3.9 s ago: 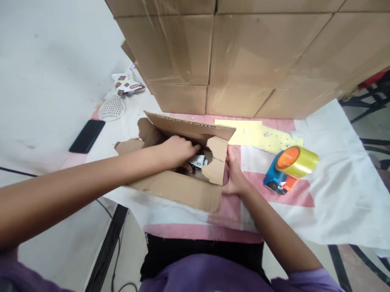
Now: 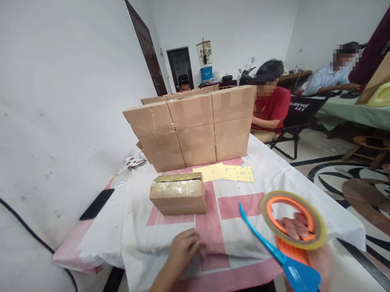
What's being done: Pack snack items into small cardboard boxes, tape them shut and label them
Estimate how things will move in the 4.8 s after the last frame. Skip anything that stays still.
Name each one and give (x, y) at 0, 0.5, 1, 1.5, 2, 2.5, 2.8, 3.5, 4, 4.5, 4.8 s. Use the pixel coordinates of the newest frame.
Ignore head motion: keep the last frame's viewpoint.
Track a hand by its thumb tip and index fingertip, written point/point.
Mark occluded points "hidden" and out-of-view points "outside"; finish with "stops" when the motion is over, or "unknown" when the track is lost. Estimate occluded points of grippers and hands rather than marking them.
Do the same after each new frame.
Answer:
small cardboard box: (178, 194) (178, 194) (178, 194) (178, 194) (178, 194) (179, 195) (180, 194) (177, 196) (216, 177) (278, 154) (258, 142)
tape dispenser with yellow roll: (291, 239) (245, 189) stops
strip of clear tape: hidden (177, 205) (179, 208) (175, 208) (182, 187) (185, 186) (185, 184) hidden hidden hidden hidden
left hand: (205, 247)/(205, 257) (174, 204)/(174, 199) (173, 205)/(174, 204) (171, 201)/(173, 201) (176, 175)/(176, 177) (182, 184)/(182, 180) (182, 186)/(177, 179) (175, 206)/(179, 197) (176, 212)/(178, 209) (198, 222)/(199, 219) (198, 222)/(200, 219)
right hand: (302, 220)/(297, 231) (247, 173)/(242, 178) (186, 215)/(185, 200) (176, 213)/(179, 221) (187, 199)/(188, 192) (188, 194)/(189, 184) (189, 194)/(189, 184) (188, 211)/(194, 175) (235, 203)/(248, 175) (278, 165)/(302, 156) (252, 154)/(272, 141)

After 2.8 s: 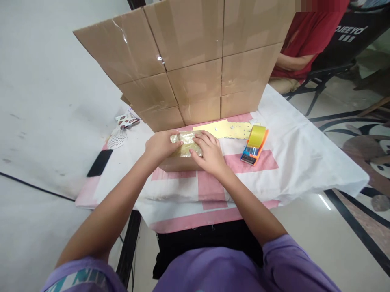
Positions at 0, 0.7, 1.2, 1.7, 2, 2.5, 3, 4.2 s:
small cardboard box: (181, 151) (177, 152) (224, 132) (306, 103) (279, 90) (280, 95) stops
small cardboard box: (125, 100) (125, 100) (125, 100) (125, 100) (125, 100) (125, 100) (121, 93) (171, 161)
left hand: (182, 143)/(176, 136) (175, 162)/(179, 154) (178, 168)/(179, 165) (200, 175)/(202, 173) (200, 175)/(202, 173) (142, 122)/(142, 124) (105, 86)/(110, 91) (141, 155)/(145, 149)
right hand: (190, 150)/(190, 141) (190, 167)/(196, 131) (245, 160)/(269, 127) (302, 117)/(342, 104) (268, 106)/(300, 87) (273, 149)/(274, 142) (271, 150)/(272, 146) (184, 154)/(186, 154)

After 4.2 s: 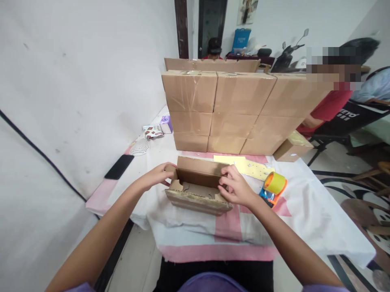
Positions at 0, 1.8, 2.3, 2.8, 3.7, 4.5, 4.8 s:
small cardboard box: (199, 187) (212, 200) (212, 200) (210, 198) (207, 192) (205, 204) (205, 194)
white and brown snack packet: (153, 131) (153, 131) (154, 129) (143, 138) (213, 190) (209, 199) (209, 199)
left hand: (177, 177)/(177, 170) (160, 143)/(158, 138) (159, 133)/(154, 131) (132, 139)/(140, 136) (202, 189)/(206, 180) (181, 232)/(197, 227) (175, 211)/(149, 186)

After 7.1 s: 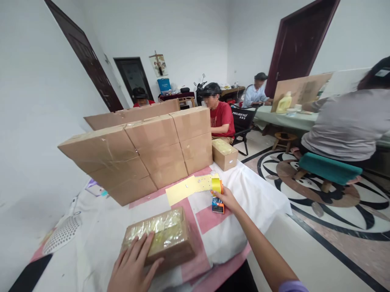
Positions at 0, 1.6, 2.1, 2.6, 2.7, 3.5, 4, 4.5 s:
small cardboard box: (160, 241) (155, 256) (155, 256) (155, 256) (155, 256) (155, 256) (155, 256) (153, 250)
tape dispenser with yellow roll: (218, 195) (237, 262) (242, 278) (240, 267) (238, 264) (231, 204) (231, 195) (231, 195)
strip of clear tape: hidden hidden hidden hidden hidden (166, 283) (168, 269) (161, 235)
left hand: (155, 258)/(151, 236) outside unknown
right hand: (213, 190)/(214, 189) (258, 245)/(242, 239) (262, 253)/(246, 247) (262, 247)/(249, 240) (258, 244)/(247, 239) (228, 195)/(232, 194) (169, 269)/(170, 273) (163, 230)/(166, 230)

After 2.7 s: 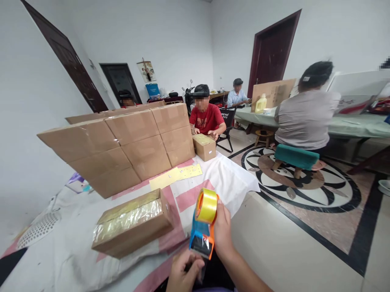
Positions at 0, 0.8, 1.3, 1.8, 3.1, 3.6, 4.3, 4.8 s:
tape dispenser with yellow roll: (204, 222) (206, 183) (203, 176) stops
strip of clear tape: hidden (138, 237) (140, 224) (138, 208) hidden hidden hidden hidden
left hand: (202, 257)/(202, 269) (143, 232)/(137, 230) (141, 231)/(131, 226) (143, 223)/(137, 212) (147, 228)/(140, 217) stops
right hand: (218, 201)/(212, 203) (201, 174)/(207, 174) (139, 222)/(140, 225) (141, 204)/(144, 204) (180, 172)/(182, 170) (188, 166)/(192, 163) (179, 160)/(180, 163) (176, 169)/(178, 168)

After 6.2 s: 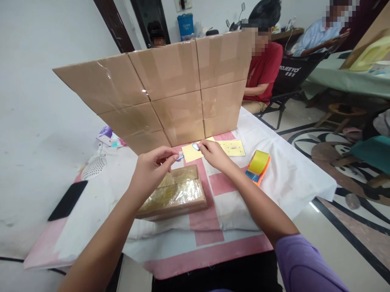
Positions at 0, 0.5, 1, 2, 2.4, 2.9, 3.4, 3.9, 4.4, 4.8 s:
small blue-edged label sticker: (180, 157) (180, 163) (192, 172) (202, 178) (200, 183) (203, 185) (204, 186) (201, 188) (200, 177) (205, 163)
small blue-edged label sticker: (196, 147) (203, 147) (203, 151) stops
left hand: (178, 156)/(177, 158) (177, 163)/(177, 165) (193, 171)/(193, 162) (195, 170)/(191, 161) (194, 172)/(189, 168) (191, 173)/(189, 167) stops
right hand: (198, 144)/(201, 152) (202, 146)/(204, 145) (197, 173)/(197, 177) (207, 174)/(208, 178) (200, 181)/(204, 183) (204, 184)/(209, 191) (205, 185)/(211, 190) (204, 189)/(210, 192) (206, 188)/(203, 187) (207, 190)/(203, 188)

